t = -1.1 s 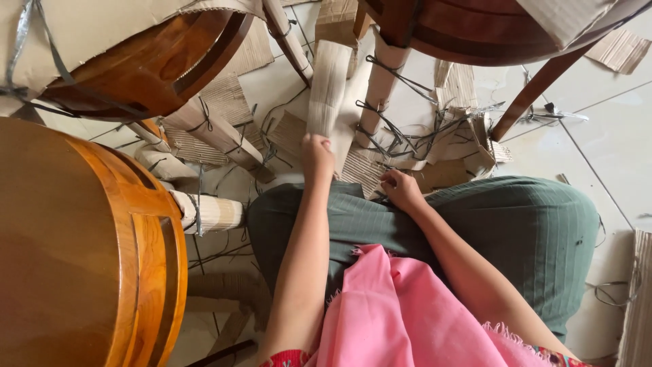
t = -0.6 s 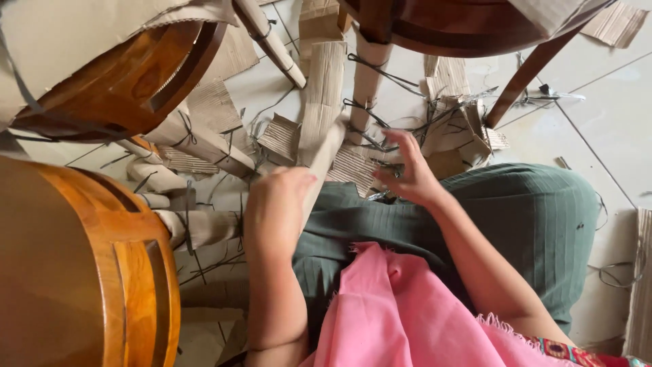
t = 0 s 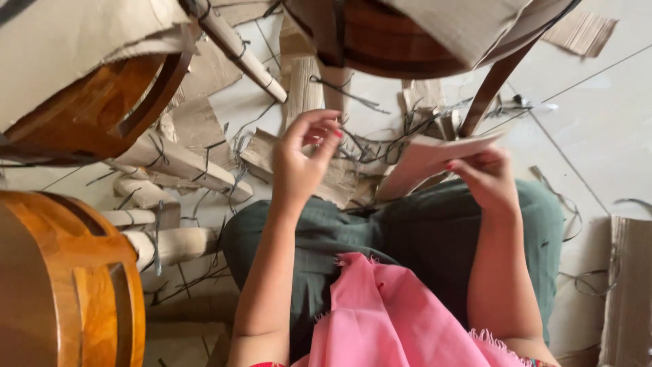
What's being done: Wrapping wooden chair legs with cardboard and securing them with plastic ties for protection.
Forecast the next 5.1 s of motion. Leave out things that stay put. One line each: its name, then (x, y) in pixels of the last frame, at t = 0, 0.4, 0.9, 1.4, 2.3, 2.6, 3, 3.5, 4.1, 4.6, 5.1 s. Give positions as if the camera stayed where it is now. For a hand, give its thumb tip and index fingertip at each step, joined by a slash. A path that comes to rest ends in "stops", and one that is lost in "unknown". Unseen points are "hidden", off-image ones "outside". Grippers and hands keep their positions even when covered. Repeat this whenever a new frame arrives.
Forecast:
corrugated cardboard strip: (428, 163) (462, 121) (449, 116) (431, 126) (431, 111) (426, 125) (421, 128) (438, 114) (454, 115) (433, 122) (428, 126)
dark wooden chair with cardboard-covered seat: (428, 36) outside outside (407, 1) (360, 83) stops
left hand: (343, 134)/(336, 113) (366, 109)/(317, 81) (350, 100)/(330, 80) (310, 78)/(286, 51) (380, 167)/(378, 136) (382, 181)/(404, 175) (381, 198)/(401, 199) (395, 170)/(395, 147) (379, 207)/(395, 181) (370, 160)/(377, 152) (381, 183)/(386, 184)
right hand: (441, 167)/(450, 157) (489, 103)/(510, 85) (505, 74)/(516, 73) (448, 85)/(460, 92) (481, 106)/(486, 104) (454, 112)/(463, 119) (453, 113)/(453, 114) (464, 110)/(481, 103) (414, 133)/(442, 109) (413, 131)/(450, 102) (441, 118)/(454, 100)

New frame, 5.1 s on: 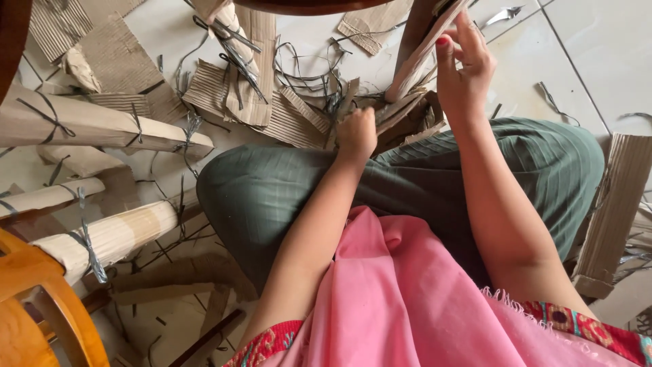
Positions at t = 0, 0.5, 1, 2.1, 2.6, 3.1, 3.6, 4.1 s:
corrugated cardboard strip: (423, 51) (430, 42) (437, 36) (424, 43) (427, 39) (421, 43) (421, 45) (422, 33)
folded cardboard scrap: (399, 112) (399, 112) (399, 112) (399, 112) (402, 105) (329, 71) (280, 76) (280, 76)
black plastic tie: hidden (384, 83) (326, 56) hidden hidden hidden hidden hidden
black plastic tie: hidden hidden hidden hidden hidden hidden (368, 118) (390, 112)
left hand: (363, 122)/(369, 123) (369, 114)/(377, 110) (352, 92)/(359, 83) (410, 133)/(402, 120) (403, 141)/(397, 138) (279, 87)/(286, 72) (363, 107)/(361, 107) (358, 108)/(358, 108)
right hand: (442, 39)/(460, 8) (437, 36)/(459, 10) (427, 44)/(469, 8) (416, 44)/(454, 33) (420, 46)/(454, 33) (416, 44)/(453, 32) (419, 47)/(455, 33) (414, 51)/(463, 28)

